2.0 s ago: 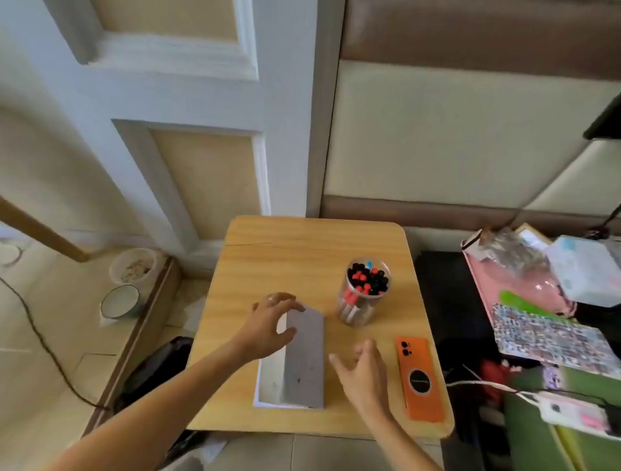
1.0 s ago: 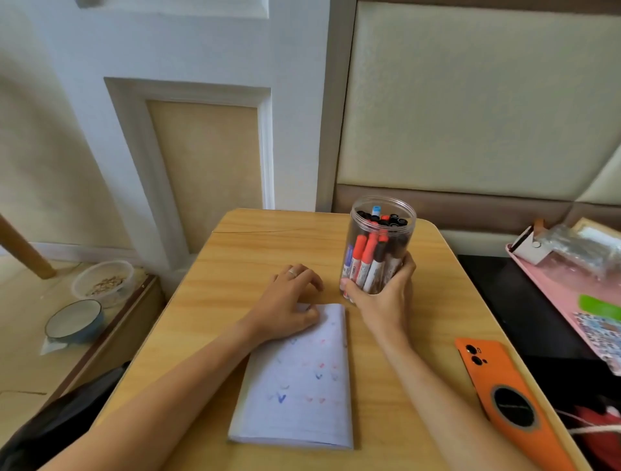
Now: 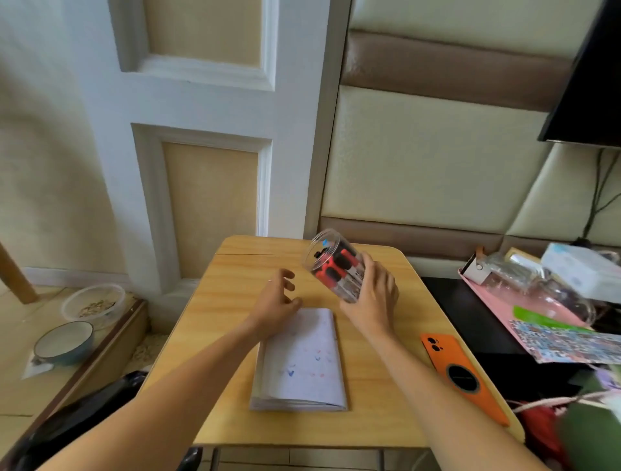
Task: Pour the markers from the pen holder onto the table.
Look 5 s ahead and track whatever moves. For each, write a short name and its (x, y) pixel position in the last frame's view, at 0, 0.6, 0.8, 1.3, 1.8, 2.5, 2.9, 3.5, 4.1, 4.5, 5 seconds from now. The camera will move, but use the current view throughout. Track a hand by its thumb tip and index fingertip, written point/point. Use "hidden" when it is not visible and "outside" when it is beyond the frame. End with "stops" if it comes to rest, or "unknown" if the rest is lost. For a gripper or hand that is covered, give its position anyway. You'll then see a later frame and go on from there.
clear plastic jar: (342, 269) (330, 273) (329, 273) (331, 269) (330, 269) (341, 268) (343, 267) (350, 262) (344, 269) (330, 262) (333, 265)
black-capped white marker: hidden hidden hidden hidden hidden (292, 265) (289, 274) (290, 272) (288, 266) (273, 261) (273, 261)
large bunch of markers: (339, 269) (320, 273) (321, 273) (320, 269) (319, 267) (328, 269) (332, 267) (337, 263) (331, 269) (316, 264) (318, 266)
left hand: (298, 299)/(295, 279) (292, 262)/(302, 262) (297, 267)/(303, 263) (302, 266)/(303, 262) (301, 264)/(305, 262) (267, 265)/(274, 261) (261, 263)/(269, 266) (274, 270)/(270, 268) (272, 265)/(268, 259) (298, 258)/(305, 264) (291, 250)/(301, 266)
right hand: (340, 301)/(365, 255) (330, 296)/(330, 248) (323, 295)/(328, 243) (326, 290)/(323, 245) (320, 287)/(322, 239) (333, 287)/(334, 243) (338, 285)/(337, 244) (343, 288)/(347, 246) (336, 290)/(336, 246) (334, 288)/(320, 244) (334, 289)/(324, 244)

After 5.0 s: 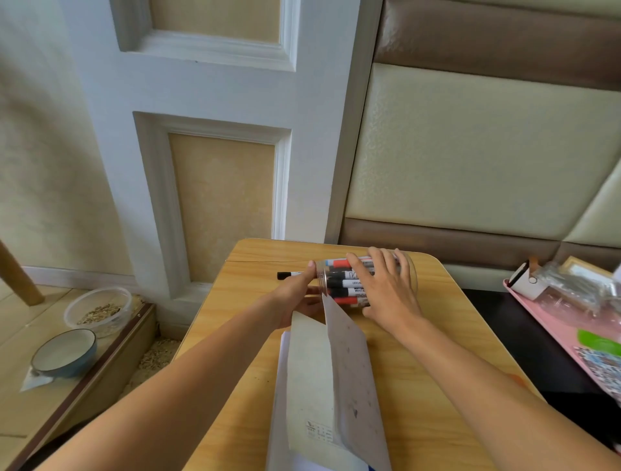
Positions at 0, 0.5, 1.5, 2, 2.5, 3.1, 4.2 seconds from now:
clear plastic jar: (365, 281) (367, 282) (367, 281) (364, 281) (368, 283) (380, 287) (378, 287)
large bunch of markers: (346, 282) (347, 282) (333, 286) (324, 285) (317, 284) (317, 284) (316, 289)
left hand: (314, 261)/(325, 280) (320, 279)/(329, 279) (311, 265)/(321, 275) (304, 258)/(311, 271) (298, 260)/(301, 269) (290, 265)/(296, 268) (307, 268)/(304, 276)
right hand: (365, 308)/(354, 253) (363, 302)/(353, 249) (371, 307)/(355, 251) (360, 308)/(356, 249) (359, 308)/(357, 252) (371, 311)/(370, 256) (374, 313)/(368, 259)

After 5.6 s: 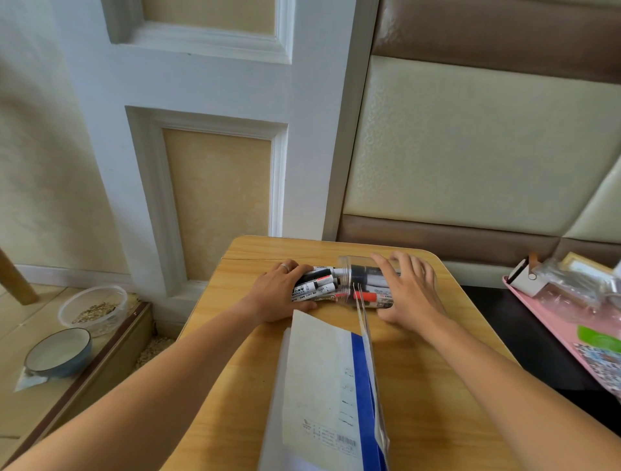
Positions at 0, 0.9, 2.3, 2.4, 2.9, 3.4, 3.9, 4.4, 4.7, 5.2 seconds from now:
clear plastic jar: (384, 283) (391, 286) (384, 287) (385, 287) (387, 284) (385, 286) (374, 277) (370, 278) stops
large bunch of markers: (310, 284) (318, 273) (313, 275) (313, 275) (308, 269) (304, 260) stops
small bunch of red and black markers: (371, 286) (380, 290) (372, 293) (372, 294) (372, 292) (370, 293) (358, 287) (338, 294) (339, 295) (346, 294)
left hand: (315, 303)/(311, 265) (314, 285)/(308, 257) (310, 309)/(310, 291) (308, 301)/(310, 287) (297, 290)/(294, 288) (308, 290)/(312, 285) (316, 267)/(319, 265) (326, 314)/(327, 276) (337, 327)/(326, 269) (347, 326)/(330, 271)
right hand: (378, 310)/(376, 253) (386, 315)/(386, 256) (372, 319)/(376, 258) (372, 318)/(376, 259) (378, 327)/(383, 267) (372, 324)/(378, 264) (383, 317)/(360, 260) (380, 320)/(359, 257) stops

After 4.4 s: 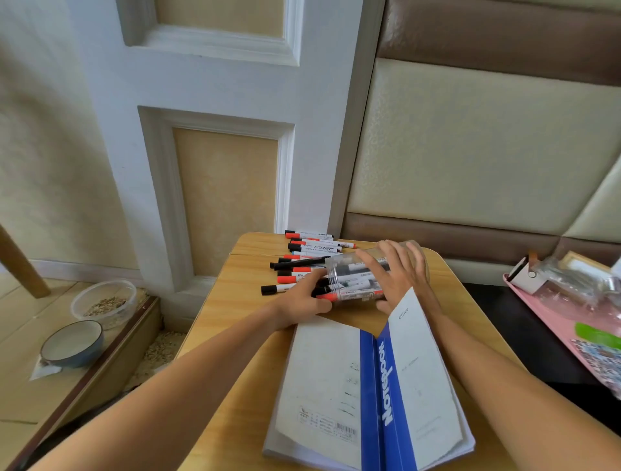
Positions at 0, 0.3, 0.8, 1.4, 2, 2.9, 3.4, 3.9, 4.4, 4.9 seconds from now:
clear plastic jar: (374, 273) (372, 275) (373, 276) (375, 279) (387, 279) (399, 280) (404, 280) (388, 270) (383, 271) (382, 266)
small bunch of red and black markers: (344, 286) (345, 288) (353, 286) (349, 288) (322, 290) (318, 293) (320, 294) (320, 303) stops
small bunch of blue, black and red markers: hidden hidden hidden hidden (374, 291) (380, 290) (385, 290) (372, 280) (371, 281) (360, 283)
left hand: (331, 307)/(332, 271) (342, 319)/(332, 264) (352, 319)/(335, 267) (339, 305)/(341, 277) (311, 302)/(318, 272) (309, 301)/(313, 277) (309, 304)/(313, 270) (326, 295)/(325, 262) (360, 280)/(357, 269) (354, 255)/(358, 269)
right hand: (383, 313)/(364, 253) (382, 315)/(363, 254) (380, 317)/(363, 256) (378, 316)/(364, 257) (383, 318)/(379, 259) (394, 318)/(396, 262) (399, 320)/(402, 263) (384, 304)/(386, 248) (384, 303)/(374, 248) (385, 297)/(371, 244)

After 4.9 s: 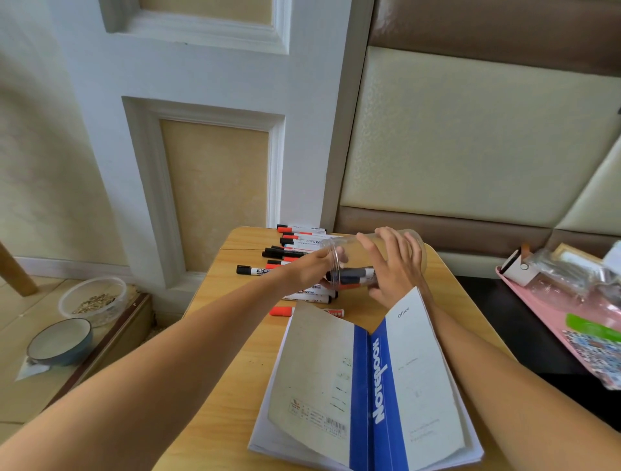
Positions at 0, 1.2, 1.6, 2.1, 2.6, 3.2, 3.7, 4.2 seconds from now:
clear plastic jar: (374, 259) (364, 263) (363, 262) (364, 262) (366, 263) (362, 263) (371, 262) (395, 263)
small bunch of blue, black and red markers: (352, 277) (349, 277) (350, 275) (351, 275) (351, 274) (347, 274) (349, 270) (324, 266)
left hand: (345, 249)/(349, 263) (349, 278)/(353, 266) (353, 276)/(354, 262) (355, 277)/(352, 268) (355, 287)/(352, 268) (352, 284)/(357, 253) (349, 278)/(359, 258) (310, 276)/(327, 255)
right hand: (377, 291)/(363, 237) (361, 288)/(350, 240) (363, 286)/(350, 240) (363, 284)/(352, 239) (365, 289)/(352, 240) (357, 288)/(348, 240) (362, 287)/(361, 237) (385, 297)/(393, 243)

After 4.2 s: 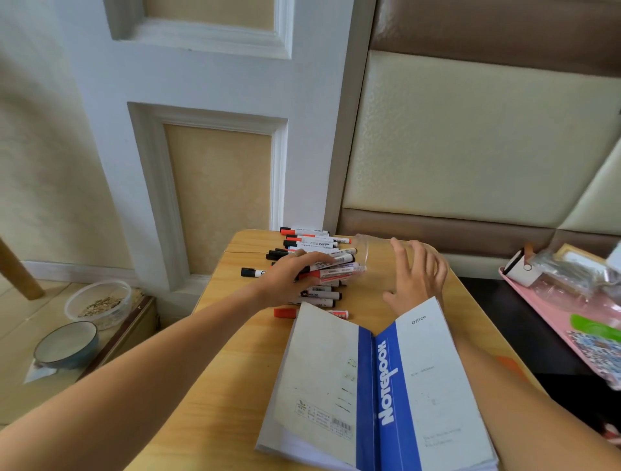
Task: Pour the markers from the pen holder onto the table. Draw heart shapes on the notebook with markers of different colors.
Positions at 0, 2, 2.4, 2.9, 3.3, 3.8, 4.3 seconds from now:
paper notebook: (374, 388) (362, 392) (327, 394) (328, 400) (331, 409) stops
small bunch of blue, black and red markers: (328, 268) (322, 297) (315, 297) stops
left hand: (314, 278)/(330, 258) (304, 306)/(314, 293) (306, 324)/(315, 302) (298, 308)/(309, 302) (307, 323)/(308, 304) (312, 357)/(298, 322) (307, 352)/(295, 333)
right hand: (389, 298)/(396, 245) (376, 290)/(421, 288) (370, 312)/(374, 312) (335, 323)/(347, 327) (323, 328)/(336, 326) (324, 342)/(331, 336) (303, 315)/(305, 307)

